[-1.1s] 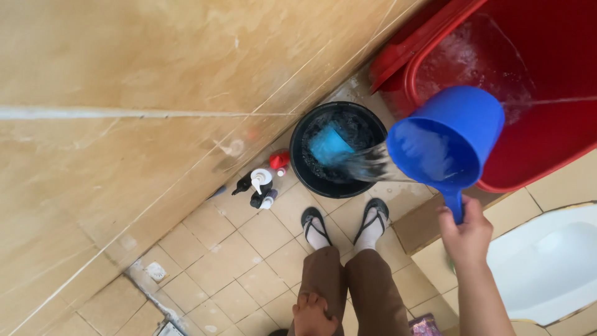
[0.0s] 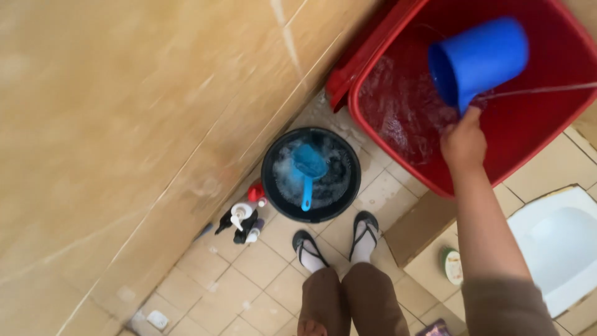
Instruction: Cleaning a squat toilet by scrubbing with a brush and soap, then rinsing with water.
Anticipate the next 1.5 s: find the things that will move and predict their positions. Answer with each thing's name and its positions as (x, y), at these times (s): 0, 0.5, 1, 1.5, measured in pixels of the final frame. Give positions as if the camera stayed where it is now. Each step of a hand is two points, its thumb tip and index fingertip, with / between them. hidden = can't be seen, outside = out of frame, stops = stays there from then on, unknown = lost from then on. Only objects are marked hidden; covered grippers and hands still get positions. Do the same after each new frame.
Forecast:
dark blue plastic water dipper: (478, 63) (392, 98) (435, 110) (431, 139)
right hand: (450, 123)/(466, 112) (413, 127)/(413, 127) (445, 180)/(443, 167) (433, 204)/(440, 196)

